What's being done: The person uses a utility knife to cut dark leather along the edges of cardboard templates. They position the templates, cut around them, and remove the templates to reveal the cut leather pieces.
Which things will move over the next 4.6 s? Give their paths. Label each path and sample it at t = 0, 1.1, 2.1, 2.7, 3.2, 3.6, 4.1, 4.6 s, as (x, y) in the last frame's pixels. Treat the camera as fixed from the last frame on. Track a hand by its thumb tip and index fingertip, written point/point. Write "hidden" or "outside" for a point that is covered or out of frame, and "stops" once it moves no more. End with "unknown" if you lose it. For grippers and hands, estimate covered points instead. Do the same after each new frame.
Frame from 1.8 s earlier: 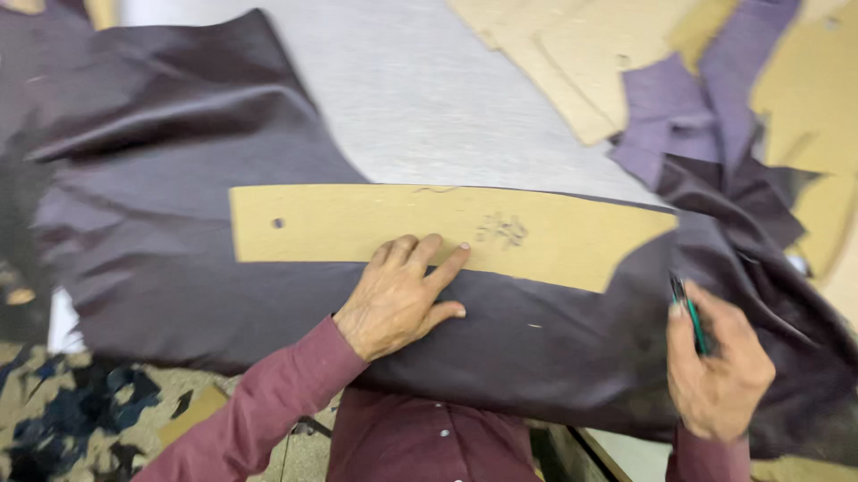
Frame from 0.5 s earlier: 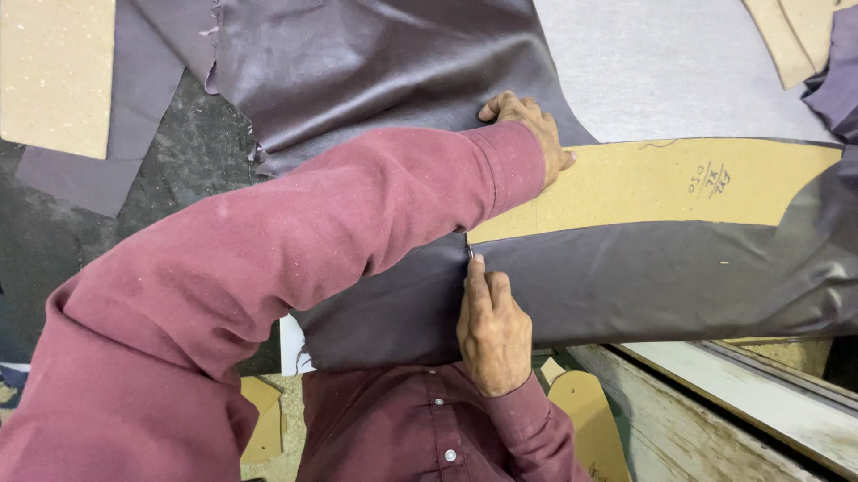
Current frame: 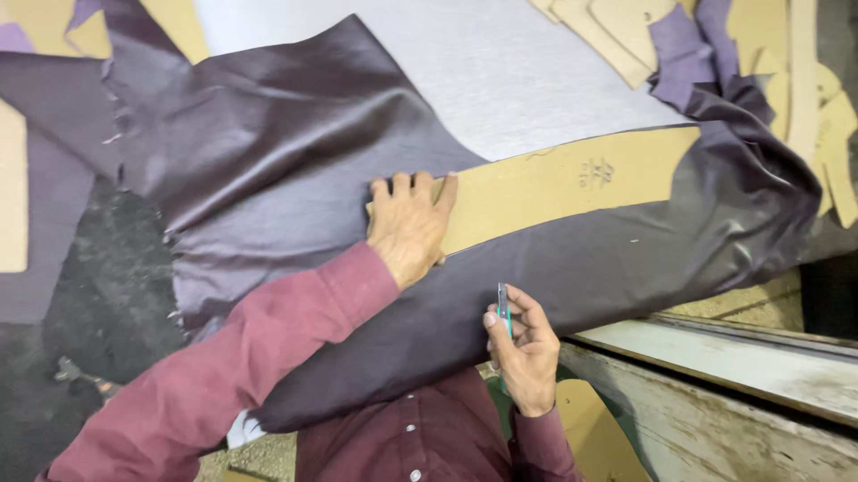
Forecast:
green utility knife: (504, 313) (674, 302) (740, 266) (668, 233) (625, 237) (621, 227) (612, 224) (607, 206)
long curved cardboard template: (543, 187) (658, 243) (699, 222) (700, 204) stops
long cut leather panel: hidden (501, 201) (481, 190) (479, 213) (485, 180) stops
thin leather sliver: hidden hidden (611, 138) (579, 177) (601, 148) (596, 155) stops
left hand: (433, 249)/(451, 177) (488, 195)/(473, 179) (529, 194)/(500, 150) (559, 206)/(527, 184) (543, 146)/(562, 136) (538, 143)/(552, 135) (535, 140)/(547, 136) (547, 137)/(552, 133)
right hand: (490, 319)/(503, 290) (660, 285)/(658, 280) (714, 240)/(723, 239) (646, 217)/(660, 234) (620, 235)/(631, 220) (611, 223)/(624, 206) (606, 221)/(619, 203) (603, 219)/(614, 201)

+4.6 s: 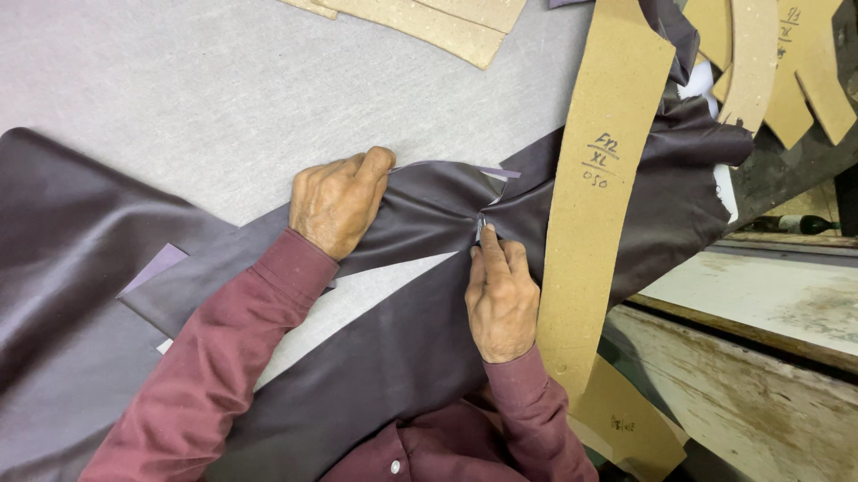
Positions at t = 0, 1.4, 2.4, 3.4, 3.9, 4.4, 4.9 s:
green utility knife: (480, 233) (615, 294) (503, 300) (487, 267) (588, 244) (571, 164) (677, 142)
long curved cardboard template: (591, 201) (583, 208) (433, 220) outside outside stops
large dark leather hide: (389, 355) (389, 355) (389, 355) (389, 355) (389, 355) (355, 385) (331, 323)
long cut leather panel: (328, 234) (235, 186) (275, 301) outside outside stops
thin leather sliver: (463, 165) (141, 121) hidden hidden outside hidden hidden
left hand: (383, 168)/(383, 165) (191, 208)/(164, 195) (233, 331)/(235, 275) outside (186, 302)/(144, 250) outside outside
right hand: (479, 250)/(487, 226) (578, 264)/(619, 247) (473, 266)/(463, 255) (454, 260)/(454, 231) (556, 227)/(574, 193) (560, 181)/(555, 147) (635, 151)/(677, 130)

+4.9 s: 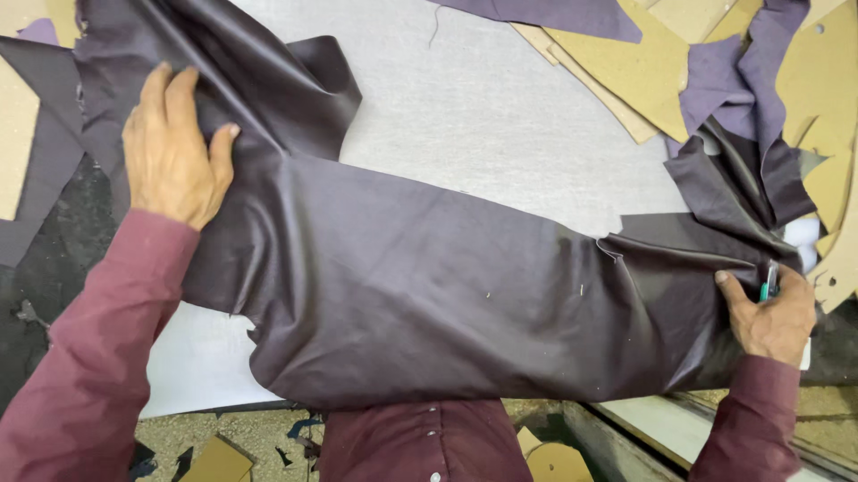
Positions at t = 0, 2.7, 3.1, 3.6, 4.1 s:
green utility knife: (767, 285) (587, 459) (623, 454) (728, 254) (761, 289)
large dark leather hide: (429, 274) (356, 286) (401, 286) (473, 288) (488, 285)
left hand: (211, 130)/(170, 79) (157, 262)/(131, 213) (386, 314)/(387, 244) (541, 202)/(507, 150) (547, 186)/(527, 178)
right hand: (724, 277)/(769, 275) (591, 419)/(605, 424) (610, 430)/(619, 428) (700, 244)/(721, 247) (732, 272)/(736, 258)

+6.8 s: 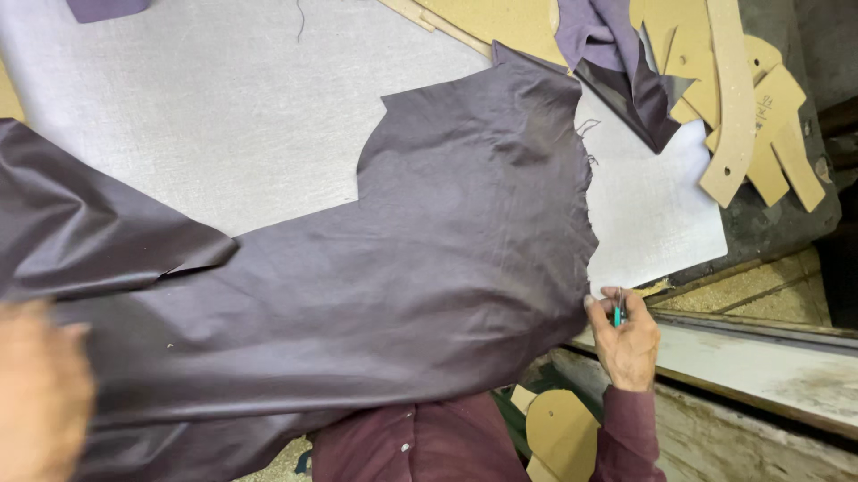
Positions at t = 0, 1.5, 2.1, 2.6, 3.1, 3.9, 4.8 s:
green utility knife: (618, 313) (542, 88) (566, 57) (563, 95) (516, 127) (513, 59) (623, 205)
large dark leather hide: (335, 301) (408, 214) stops
wide cardboard template with taped tip: hidden outside outside outside outside hidden (471, 136)
purple leather scrap: (587, 33) (530, 121) (612, 6) (607, 35) stops
right hand: (591, 301)/(604, 293) (523, 87)/(537, 69) (555, 50)/(562, 14) (553, 91)/(567, 52) (506, 125)/(514, 91) (505, 47)/(514, 25) (608, 190)/(617, 179)

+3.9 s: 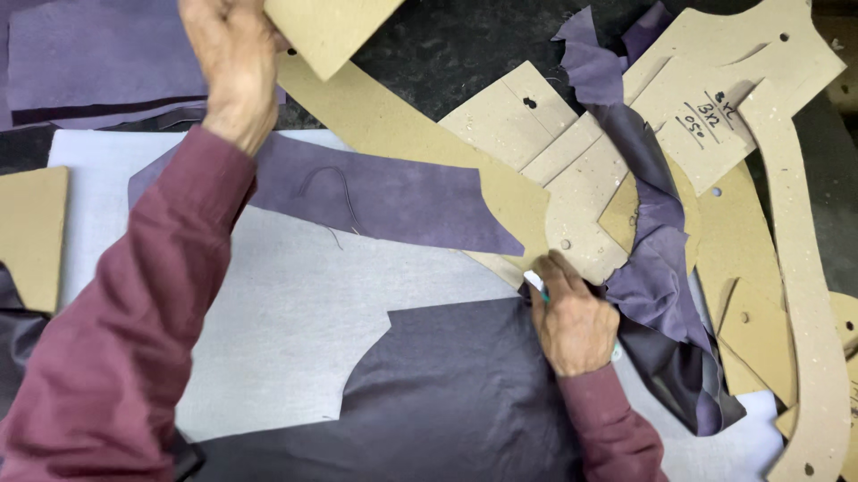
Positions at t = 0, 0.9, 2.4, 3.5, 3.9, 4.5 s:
green utility knife: (540, 289) outside outside (531, 275) (534, 298) (602, 396)
large dark leather hide: (395, 435) (395, 435) outside outside outside outside
wide cardboard template with taped tip: hidden (471, 384) (471, 384) (369, 436) (370, 429) (368, 417)
purple leather scrap: (657, 274) (657, 274) (657, 274) (627, 276) (611, 275) (601, 291)
right hand: (533, 276)/(546, 256) (640, 461)/(653, 446) outside (521, 258)/(534, 255) (536, 286)/(542, 273) (587, 402)/(611, 381)

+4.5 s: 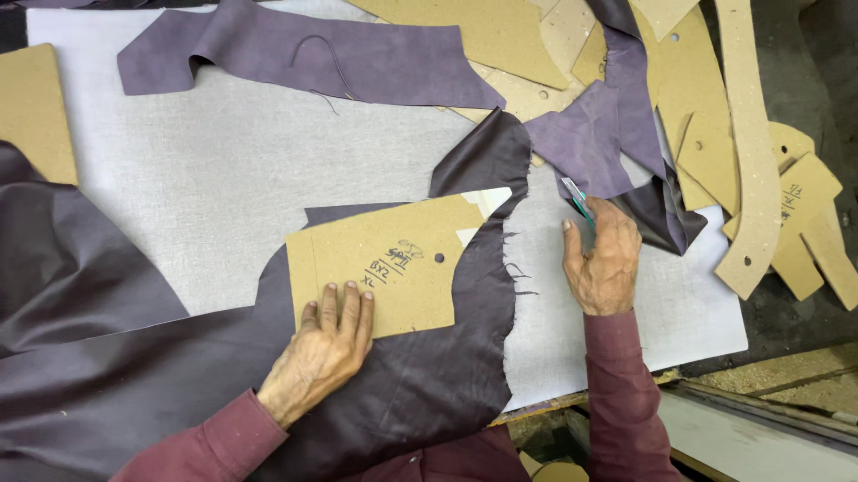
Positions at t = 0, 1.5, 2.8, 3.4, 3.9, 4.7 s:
green utility knife: (582, 204) hidden (584, 233) stops
large dark leather hide: (315, 382) (319, 344) (322, 347) (322, 347) (322, 347) (352, 381)
wide cardboard template with taped tip: (382, 268) (131, 163) stops
left hand: (366, 333)/(367, 286) (339, 219)/(328, 218) (323, 205)/(314, 200) (323, 206)/(314, 202) (324, 207)/(314, 199) (438, 309)/(422, 229)
right hand: (569, 221)/(589, 197) (483, 115)/(495, 109) (376, 342)/(420, 259) (386, 324)/(431, 268) (405, 319)/(437, 271) (439, 292)/(443, 278)

